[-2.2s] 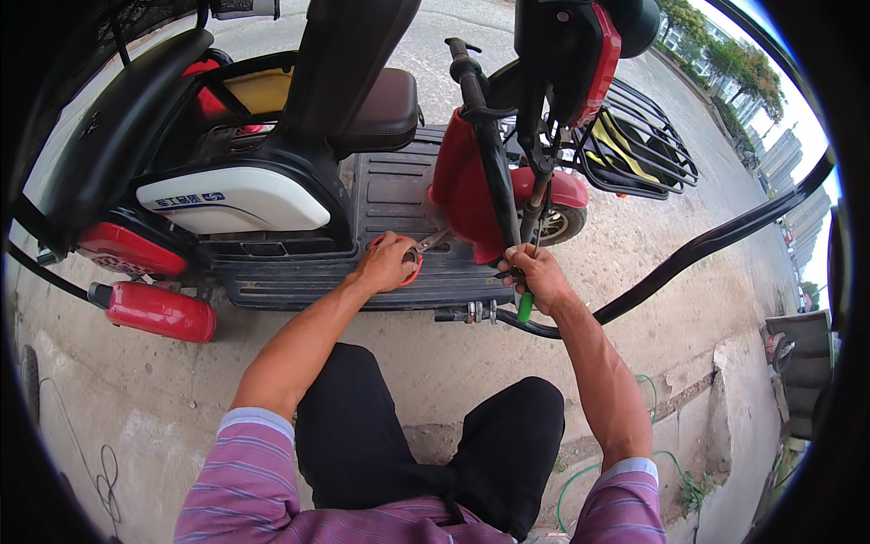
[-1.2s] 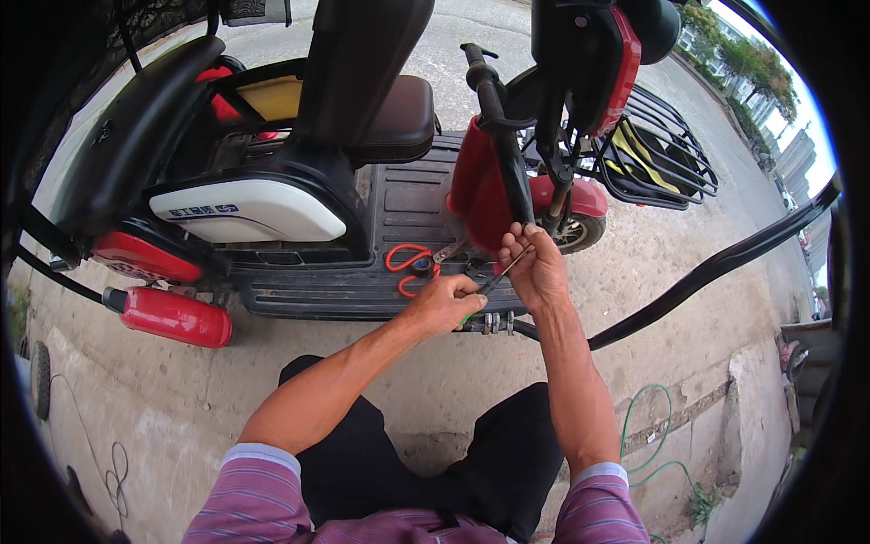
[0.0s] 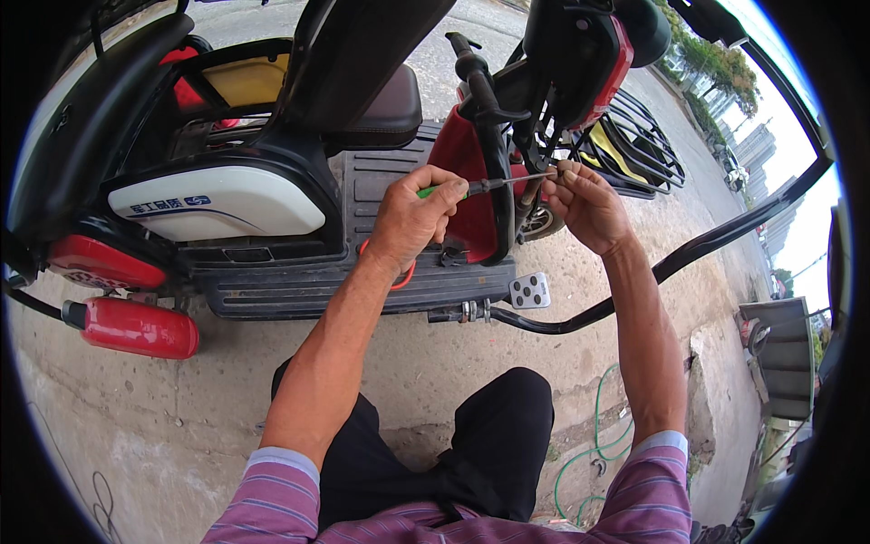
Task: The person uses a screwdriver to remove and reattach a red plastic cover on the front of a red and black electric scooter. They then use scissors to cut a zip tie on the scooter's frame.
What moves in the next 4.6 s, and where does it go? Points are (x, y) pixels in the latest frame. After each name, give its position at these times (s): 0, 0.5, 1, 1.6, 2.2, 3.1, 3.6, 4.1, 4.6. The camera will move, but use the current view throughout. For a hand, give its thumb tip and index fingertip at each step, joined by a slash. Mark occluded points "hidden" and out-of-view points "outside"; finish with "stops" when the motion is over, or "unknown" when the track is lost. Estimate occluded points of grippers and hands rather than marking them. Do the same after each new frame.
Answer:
green-handled screwdriver: (477, 188) (478, 190) (479, 191) (484, 195) (488, 149) (501, 119) (506, 111) (497, 110) (490, 106)
small screw: (559, 173) (555, 179) (549, 182) (554, 181) (553, 127) (556, 112) hidden hidden hidden
left hand: (463, 183)/(463, 189) (466, 187)/(463, 192) (467, 193)/(463, 198) (481, 202)/(470, 181) (480, 153)/(474, 150) (497, 123)/(483, 124) (487, 118)/(480, 121) (482, 111)/(475, 117) (476, 103)/(467, 109)
right hand: (572, 173)/(560, 167) (569, 176)/(557, 171) (563, 179)/(554, 176) (562, 180)/(552, 172) (558, 128)/(548, 126) (560, 113)/(553, 115) (564, 135)/(570, 129) (544, 156)/(572, 126) (545, 156)/(563, 127)

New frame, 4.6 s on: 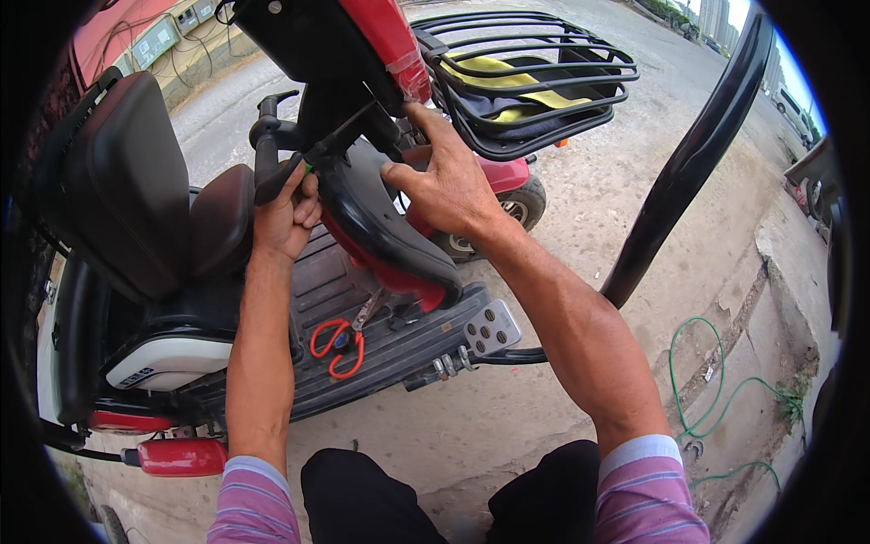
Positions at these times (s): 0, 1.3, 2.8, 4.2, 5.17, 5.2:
left hand: (297, 162)/(301, 172) (297, 161)/(304, 175) (294, 156)/(301, 151) (297, 165)/(316, 178) (298, 164)/(310, 166) (299, 168)/(312, 170)
right hand: (393, 170)/(414, 112) (391, 189)/(416, 111) (411, 153)/(436, 74) (415, 162)/(437, 79) stops

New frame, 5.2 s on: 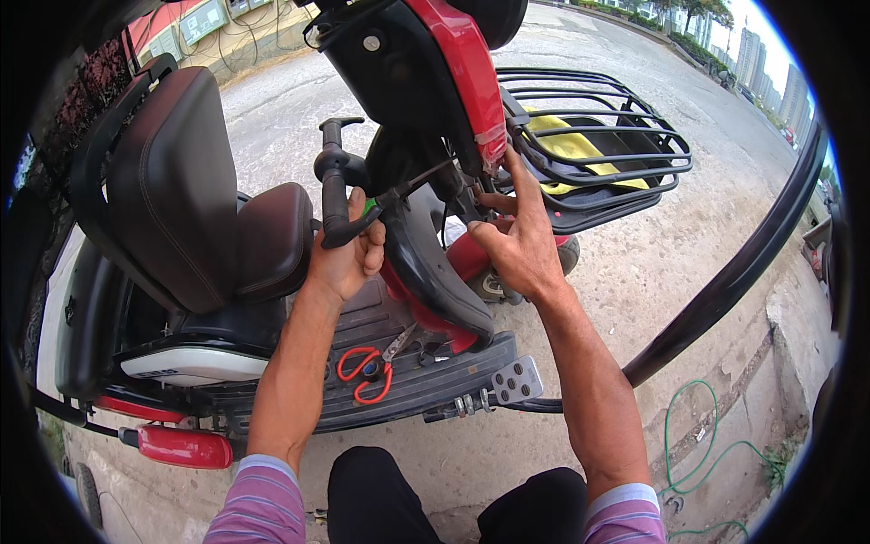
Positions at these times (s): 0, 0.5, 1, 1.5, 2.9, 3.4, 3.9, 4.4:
left hand: (363, 205)/(374, 209) (355, 195)/(375, 205) (362, 196)/(374, 204) (360, 199)/(368, 202) (380, 192)/(387, 198) (381, 192)/(383, 192) (377, 191)/(383, 192) (376, 194)/(382, 209)
right hand: (480, 228)/(512, 147) (482, 229)/(513, 146) (482, 229)/(513, 147) (483, 232)/(514, 146) (479, 161)/(518, 148) (480, 161)/(521, 147) stops

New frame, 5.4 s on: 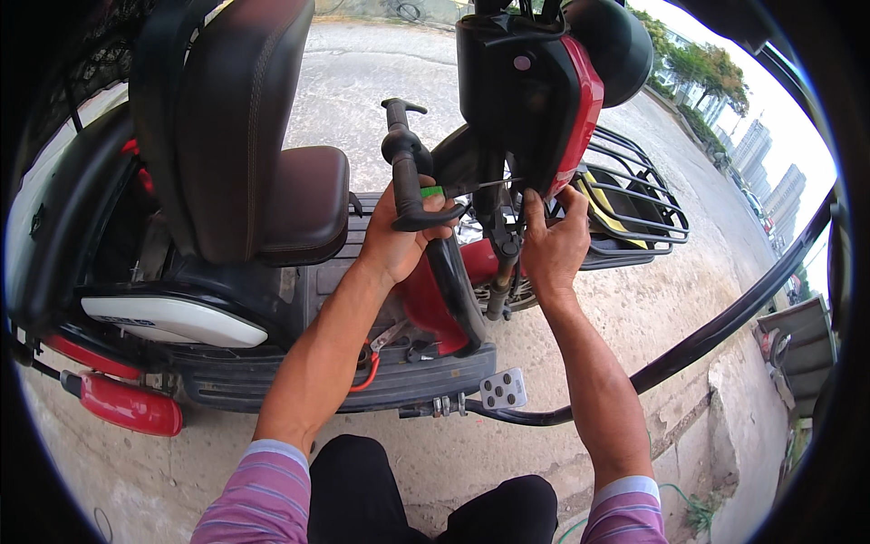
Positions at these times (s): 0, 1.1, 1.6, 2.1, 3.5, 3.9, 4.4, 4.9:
green-handled screwdriver: (451, 190) (452, 198) (452, 194) (450, 193) (452, 192) (452, 192) (449, 191) (405, 276)
left hand: (435, 188)/(433, 183) (438, 191)/(434, 199) (436, 183)/(434, 198) (434, 188)/(434, 189) (430, 192)/(429, 186) (435, 191)/(437, 188) (436, 190)/(438, 189) (391, 277)/(388, 272)
right hand: (530, 195)/(559, 186) (528, 208)/(558, 187) (527, 211)/(560, 188) (527, 217)/(561, 186) (525, 220)/(562, 184) (520, 220)/(559, 186) (523, 220)/(560, 186) (527, 220)/(560, 186)

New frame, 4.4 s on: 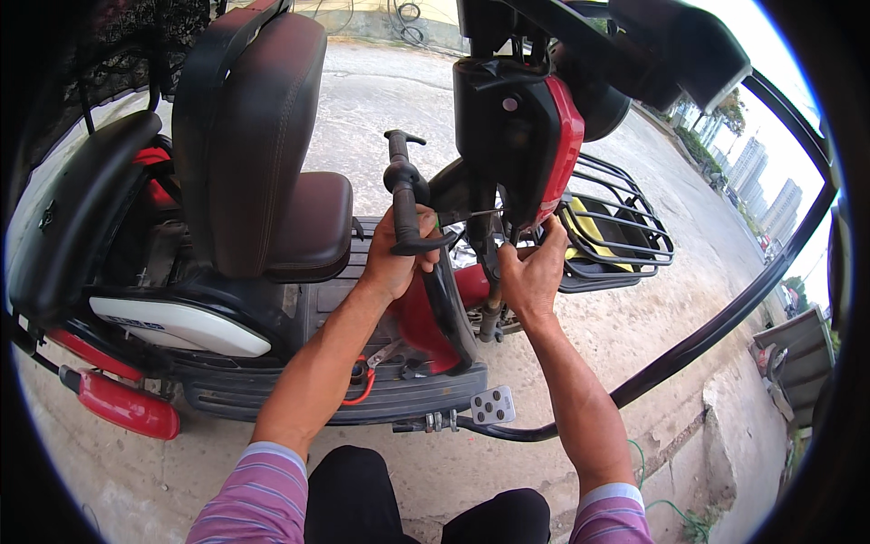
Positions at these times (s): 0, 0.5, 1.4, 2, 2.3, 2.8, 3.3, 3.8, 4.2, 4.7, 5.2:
green-handled screwdriver: (443, 218) (400, 295) (355, 272) (443, 148) (443, 144) (452, 124) (454, 131) (447, 124) (449, 137) (449, 134) (447, 118)
left hand: (431, 216)/(433, 215) (388, 295)/(386, 291) (330, 276)/(336, 262) (420, 149)/(423, 151) (422, 144)/(426, 147) (440, 123)/(435, 122) (434, 119)/(436, 134) (430, 124)/(433, 122) (442, 142)/(437, 138) (429, 117)/(430, 143) (433, 110)/(426, 116)
right hand: (511, 245)/(547, 213) (515, 245)/(547, 213) (544, 199)/(556, 168) (525, 177)/(565, 168) (525, 177)/(564, 171) (533, 176)/(569, 168) stops

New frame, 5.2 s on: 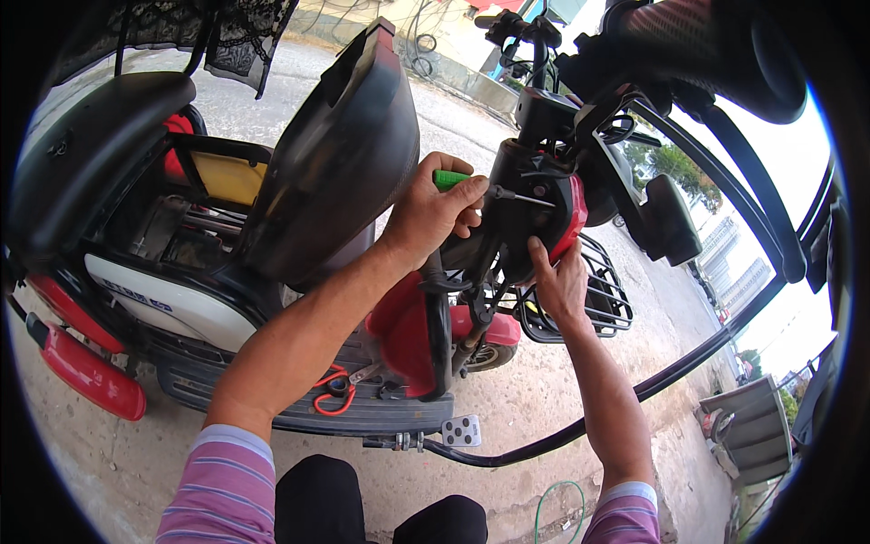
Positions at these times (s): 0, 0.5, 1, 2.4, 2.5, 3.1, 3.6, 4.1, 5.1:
green-handled screwdriver: (489, 189) (487, 188) (480, 183) (480, 179) (480, 179) (456, 179) (492, 266) (543, 219) (495, 236)
left hand: (483, 181)/(471, 181) (478, 179)/(470, 176) (467, 169)/(460, 159) (465, 155)/(460, 154) (465, 156)/(461, 158) (439, 165)/(438, 179) (494, 231)/(476, 237) (509, 151)/(510, 142) (506, 180)/(514, 158)
right hand: (533, 241)/(560, 241) (530, 241)/(558, 241) (528, 239)/(557, 237) (528, 239)/(555, 240) (528, 239)/(555, 241) (531, 240)/(558, 242) (524, 266)/(529, 265) (541, 244)/(541, 256) (503, 270)/(504, 277)

